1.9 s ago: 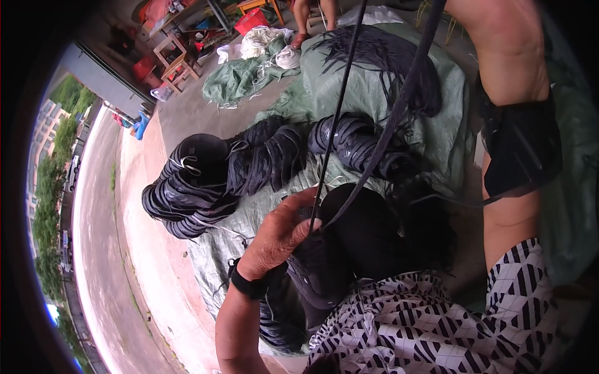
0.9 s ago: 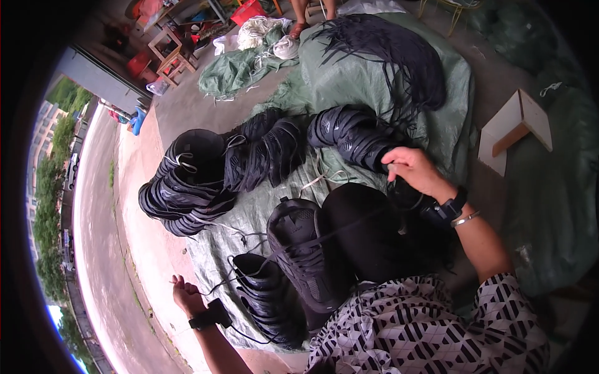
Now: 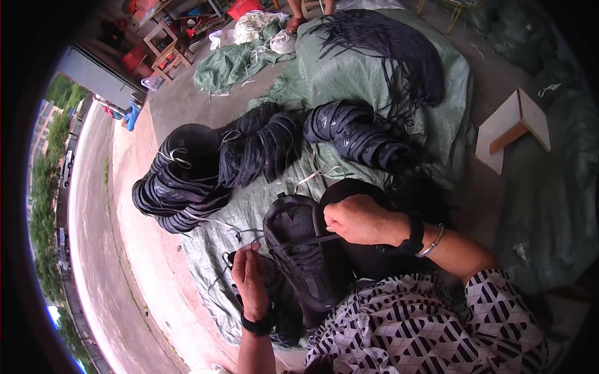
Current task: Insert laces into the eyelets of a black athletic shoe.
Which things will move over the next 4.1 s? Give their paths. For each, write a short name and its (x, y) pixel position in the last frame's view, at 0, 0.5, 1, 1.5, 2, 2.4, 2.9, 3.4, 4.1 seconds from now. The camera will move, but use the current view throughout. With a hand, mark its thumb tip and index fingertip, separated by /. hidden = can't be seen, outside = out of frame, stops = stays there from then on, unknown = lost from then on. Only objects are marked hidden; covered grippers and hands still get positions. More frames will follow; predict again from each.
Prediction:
black athletic shoe upper: (303, 249) (303, 249) (301, 248) (302, 253) (300, 252) (301, 256) (293, 260) (301, 257) (295, 259)
black flat shoelace: (307, 242) (305, 244) (302, 245) (301, 252) (300, 250) (299, 250) (292, 251) (291, 206) (286, 228)
left hand: (249, 251)/(258, 248) (267, 253)/(273, 257) (268, 255)/(272, 266) (275, 252)/(280, 262) (277, 241)/(271, 232) (272, 251)/(273, 243) (273, 249)/(269, 244) (283, 258)/(271, 243) (219, 230)/(232, 230)
right hand: (330, 224)/(334, 223) (327, 225)/(330, 224) (320, 230)/(324, 226) (330, 229)/(328, 229) (331, 225)/(330, 223) (320, 228)/(324, 224) (273, 223)/(267, 212) (312, 126)/(314, 127) (341, 103)/(322, 118)

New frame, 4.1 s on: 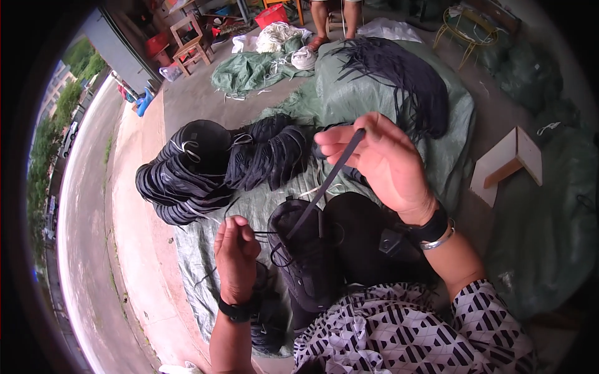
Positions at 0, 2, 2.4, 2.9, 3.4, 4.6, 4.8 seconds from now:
black flat shoelace: (301, 223) (300, 247) (301, 247) (322, 212) (299, 252) (305, 245) (303, 245)
left hand: (229, 220)/(243, 221) (278, 245)/(274, 236) (281, 240)/(274, 230) (280, 235)/(279, 218) (278, 241)/(274, 218) (273, 258)/(271, 238) (273, 259)/(273, 241)
right hand: (371, 119)/(353, 128) (330, 223)/(329, 221) (325, 228)/(329, 226) (310, 140)/(314, 138) (292, 232)/(288, 228) (337, 238)/(346, 235) (344, 244)/(353, 240)

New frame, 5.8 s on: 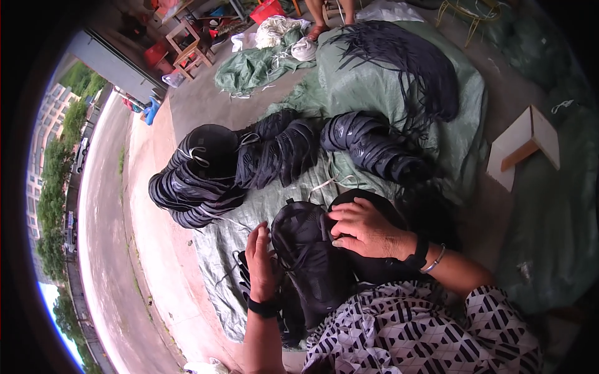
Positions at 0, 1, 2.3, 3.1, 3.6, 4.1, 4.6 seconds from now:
black athletic shoe upper: (311, 257) (248, 297) hidden hidden hidden hidden hidden
black flat shoelace: (304, 251) (225, 315) hidden hidden hidden hidden hidden
black athletic shoe upper: hidden (305, 262) (317, 258) (308, 238) (312, 234) (303, 237) (311, 239)
black flat shoelace: hidden hidden hidden hidden hidden (406, 242) (431, 163)
left hand: (263, 230)/(269, 225) (232, 277)/(242, 259) (321, 261)/(284, 224) (317, 258)/(311, 227) (320, 269)/(325, 259) (317, 269)/(318, 266) (322, 266)/(323, 260)
right hand: (337, 245)/(338, 235) (301, 221)/(292, 213) (311, 219)/(307, 211) (348, 238)/(343, 233) (470, 288)/(470, 290) (408, 227)/(408, 230) (438, 161)/(432, 161)

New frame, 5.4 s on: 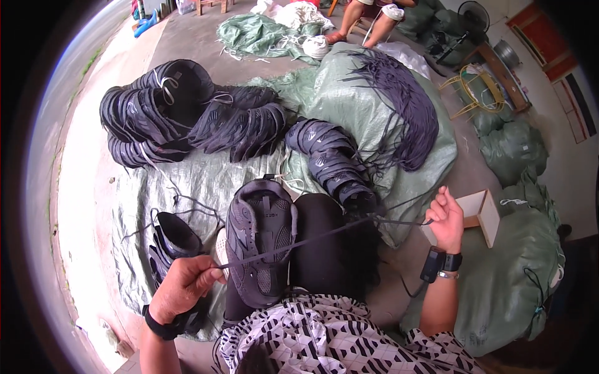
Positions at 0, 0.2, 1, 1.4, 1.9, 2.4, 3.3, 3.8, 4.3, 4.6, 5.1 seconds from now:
black flat shoelace: (323, 235) (315, 240) (292, 272) (289, 239) (289, 240) (288, 262) (269, 257) (265, 260) (268, 262) (264, 264) (264, 256)
left hand: (219, 271)/(220, 284) (220, 281)/(225, 287) (288, 281)/(285, 275) (283, 271)/(284, 251) (282, 273)/(285, 251) (253, 259)/(245, 260) (258, 258)/(243, 264) (257, 258)/(242, 262) (257, 265)/(246, 265) (257, 267)/(247, 267) (254, 262)/(257, 249)
right hand: (446, 188)/(442, 188) (406, 211)/(407, 206) (300, 272)/(299, 273) (286, 223)/(285, 220) (259, 204)/(266, 209) (317, 253)/(316, 250) (284, 255)/(286, 254) (278, 259)/(281, 258) (285, 262)/(286, 257) (287, 262)/(283, 256) (276, 259)/(277, 254)

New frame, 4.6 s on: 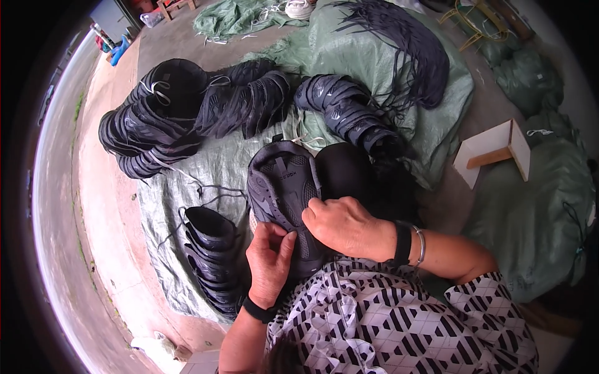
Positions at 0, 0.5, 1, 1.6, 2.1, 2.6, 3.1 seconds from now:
black flat shoelace: (299, 229) (297, 220) (305, 223) (300, 220) (315, 217) (360, 195) (319, 215)
left hand: (293, 234)/(282, 236) (288, 229)/(288, 215) (277, 239)/(269, 234) (173, 251)/(189, 250) (74, 304)/(72, 295) (306, 237)/(309, 225) (104, 253)/(109, 264)
right hand: (323, 222)/(318, 216) (311, 221)/(311, 216) (326, 225)/(327, 216) (382, 210)/(375, 220) (495, 154)/(489, 152) (475, 154)/(464, 152) (443, 185)/(439, 184)

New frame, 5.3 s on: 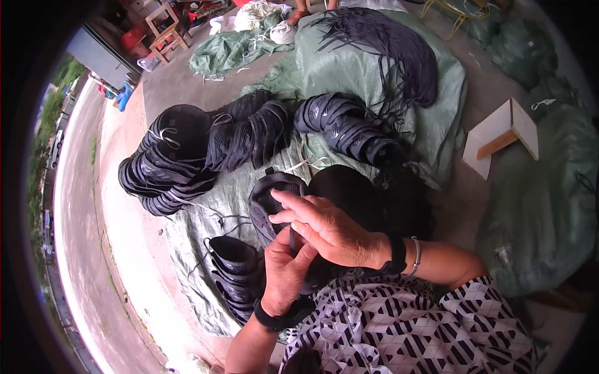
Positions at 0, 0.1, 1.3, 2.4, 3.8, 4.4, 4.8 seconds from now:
black athletic shoe upper: (281, 220) (276, 219) (289, 229) (285, 219) (273, 205) (275, 207) (284, 219)
black flat shoelace: (294, 241) (295, 248) (313, 241) (318, 237) (297, 225) (301, 227) (290, 237)
left hand: (315, 241)/(314, 231) (316, 240)/(313, 230) (304, 234)/(300, 236) (311, 233)/(306, 230) (304, 233)/(294, 230) (301, 236)/(293, 233) (279, 220)/(275, 214)
right hand: (298, 225)/(275, 192) (293, 232)/(274, 200) (321, 240)/(322, 240) (319, 232)/(320, 237) (313, 239)/(306, 230) (311, 241)/(310, 232) (315, 242)/(315, 232)

